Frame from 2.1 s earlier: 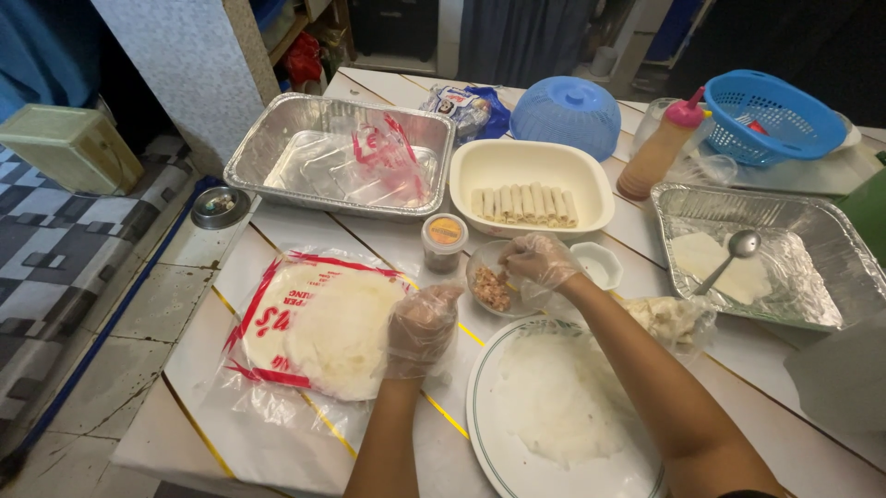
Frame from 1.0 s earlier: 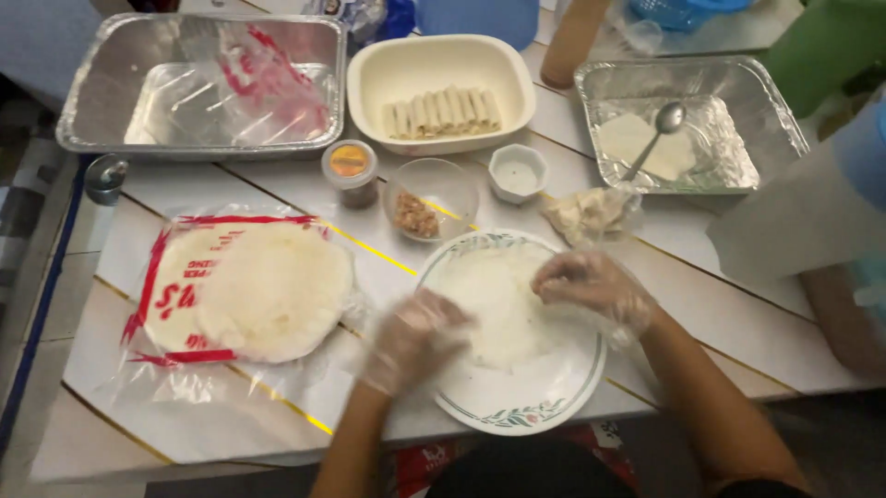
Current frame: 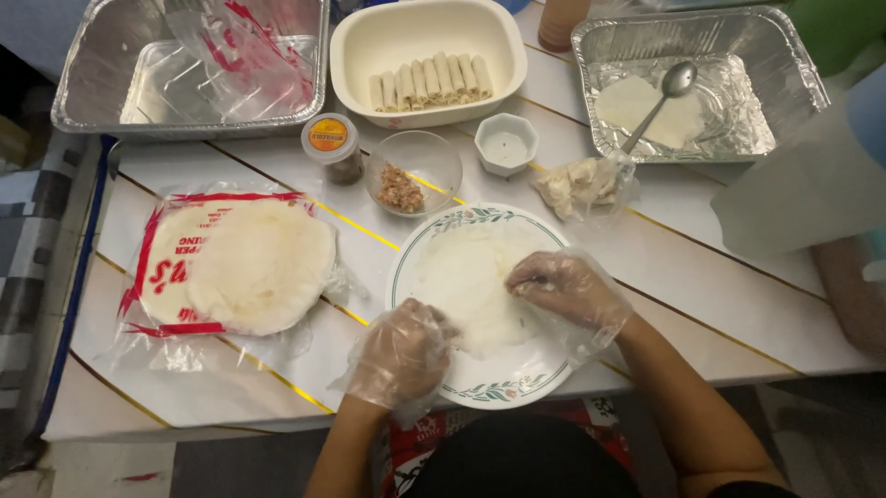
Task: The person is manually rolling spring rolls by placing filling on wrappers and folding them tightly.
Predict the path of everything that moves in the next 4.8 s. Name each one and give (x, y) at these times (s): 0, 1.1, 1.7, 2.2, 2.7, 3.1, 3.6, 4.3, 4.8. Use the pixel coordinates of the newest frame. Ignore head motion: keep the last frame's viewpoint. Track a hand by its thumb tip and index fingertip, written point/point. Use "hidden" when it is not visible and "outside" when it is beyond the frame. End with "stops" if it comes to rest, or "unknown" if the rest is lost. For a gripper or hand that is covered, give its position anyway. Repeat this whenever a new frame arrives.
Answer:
portion of pink minced meat filling: (515, 289) (496, 314) (499, 308) (491, 310) stops
left hand: (436, 334)/(430, 351) (481, 308)/(473, 314) (498, 307)/(496, 310) (493, 314)/(493, 312) (477, 321)/(478, 316) (485, 315)/(485, 316) (500, 317)/(487, 308) (479, 293)/(468, 273) (349, 232)/(325, 205)
right hand: (513, 294)/(505, 282) (506, 320)/(496, 307) (510, 302)/(499, 287) (507, 308)/(503, 299) (504, 301)/(499, 295) (501, 296)/(497, 292) (520, 298)/(516, 297) (505, 295)/(500, 277) (405, 187)/(411, 185)

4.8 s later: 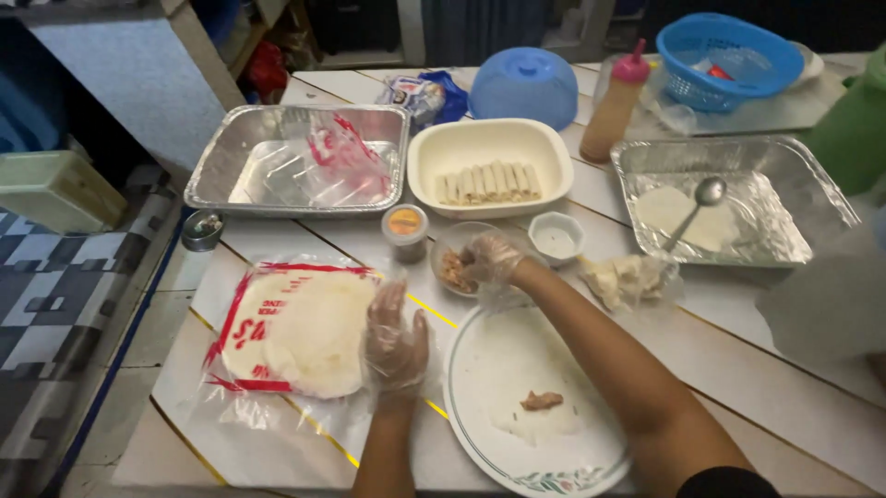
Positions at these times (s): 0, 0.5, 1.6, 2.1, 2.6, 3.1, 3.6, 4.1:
portion of pink minced meat filling: (541, 401) (541, 401) (541, 401) (541, 401) (560, 396) (556, 396) (567, 394) (572, 397)
left hand: (419, 309)/(404, 285) (417, 311)/(409, 288) (418, 312)/(409, 289) (421, 316)/(415, 293) (553, 404)/(550, 396) (546, 388)/(545, 399) (545, 387)/(543, 402) (528, 383)/(537, 378)
right hand: (462, 272)/(467, 271) (463, 259)/(469, 252) (472, 279)/(473, 270) (506, 304)/(503, 292) (557, 400)/(562, 388) (568, 394)/(571, 387) (560, 400)/(563, 388) (576, 403)/(577, 387)

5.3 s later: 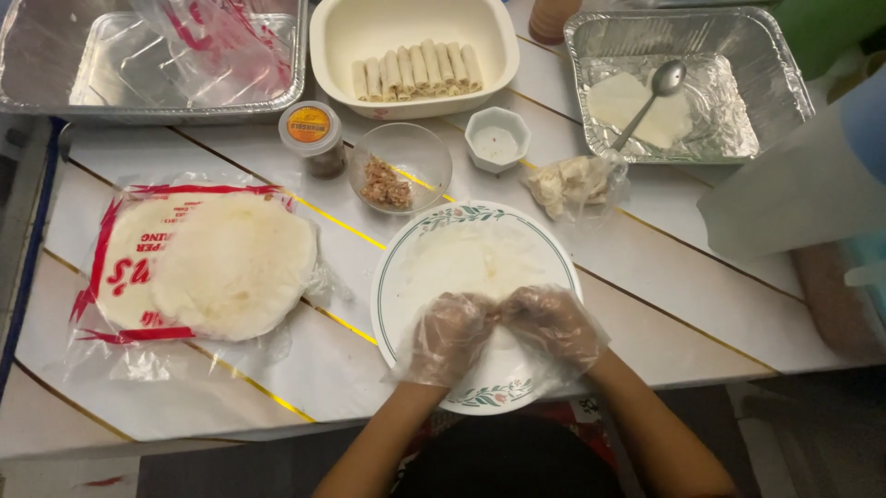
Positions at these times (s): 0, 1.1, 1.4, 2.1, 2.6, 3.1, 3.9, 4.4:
portion of pink minced meat filling: (496, 313) (479, 315) (479, 315) (479, 325) (476, 322) (479, 316) stops
left hand: (483, 314)/(471, 324) (472, 324)/(461, 328) (477, 308)/(477, 313) (464, 336)/(462, 320) (437, 324)/(435, 309) (467, 320)/(459, 318) (473, 316)/(470, 324) (473, 306)/(477, 314)
right hand: (516, 346)/(506, 320) (491, 336)/(493, 319) (495, 330)/(483, 321) (457, 181)/(446, 163) (456, 207)/(448, 198) (491, 315)/(481, 307) (494, 320)/(480, 314) (494, 323)/(477, 300)

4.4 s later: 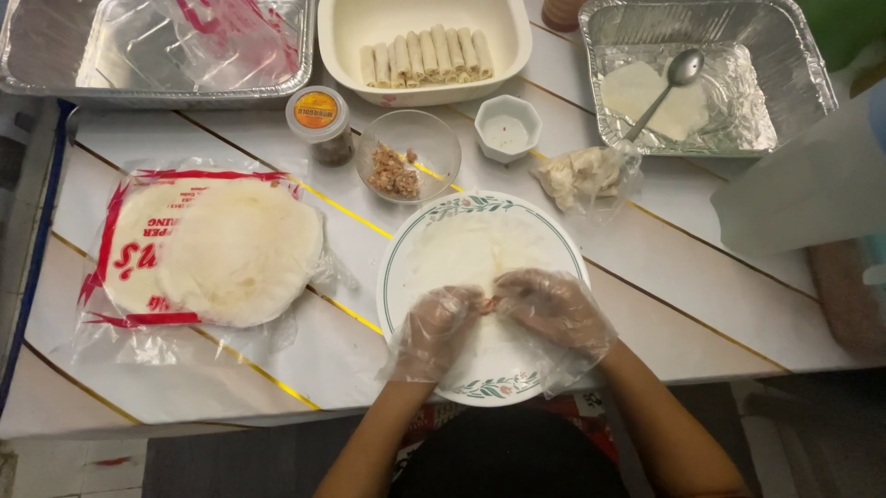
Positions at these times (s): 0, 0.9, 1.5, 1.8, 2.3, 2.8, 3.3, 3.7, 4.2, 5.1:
left hand: (481, 298)/(484, 307) (487, 305)/(484, 304) (478, 307)/(470, 303) (465, 304)/(466, 308) (471, 313)/(469, 310) (484, 312)/(478, 296) (491, 293)/(494, 308) (467, 310)/(464, 315) (477, 309)/(468, 313) (477, 321)/(474, 314)
right hand: (503, 316)/(486, 293) (506, 323)/(487, 307) (507, 322)/(488, 308) (508, 324)/(487, 316) (498, 323)/(488, 314) (508, 321)/(497, 303) (498, 325)/(488, 310) (505, 327)/(498, 316) (534, 299)/(528, 290) (503, 328)/(487, 306)

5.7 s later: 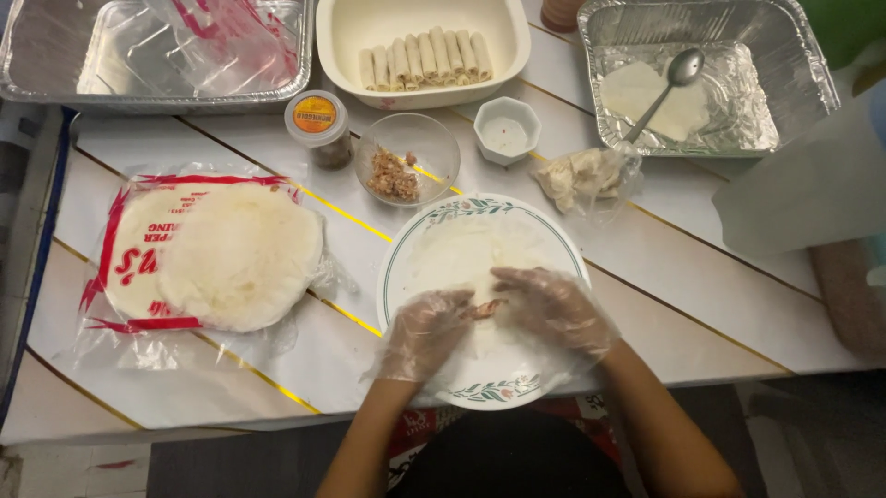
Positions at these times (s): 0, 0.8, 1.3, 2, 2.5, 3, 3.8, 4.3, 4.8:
left hand: (472, 322)/(471, 297) (486, 298)/(489, 303) (482, 304)/(488, 307) (475, 304)/(472, 318) (463, 301)/(467, 312) (464, 304)/(462, 307) (461, 317)/(456, 296) (459, 310)/(451, 304) (470, 310)/(455, 314)
right hand: (506, 327)/(494, 289) (525, 312)/(506, 311) (499, 304)/(495, 305) (503, 306)/(500, 294) (513, 294)/(499, 282) (497, 315)/(486, 297) (510, 311)/(488, 271) (495, 311)/(478, 279) (495, 315)/(483, 295)

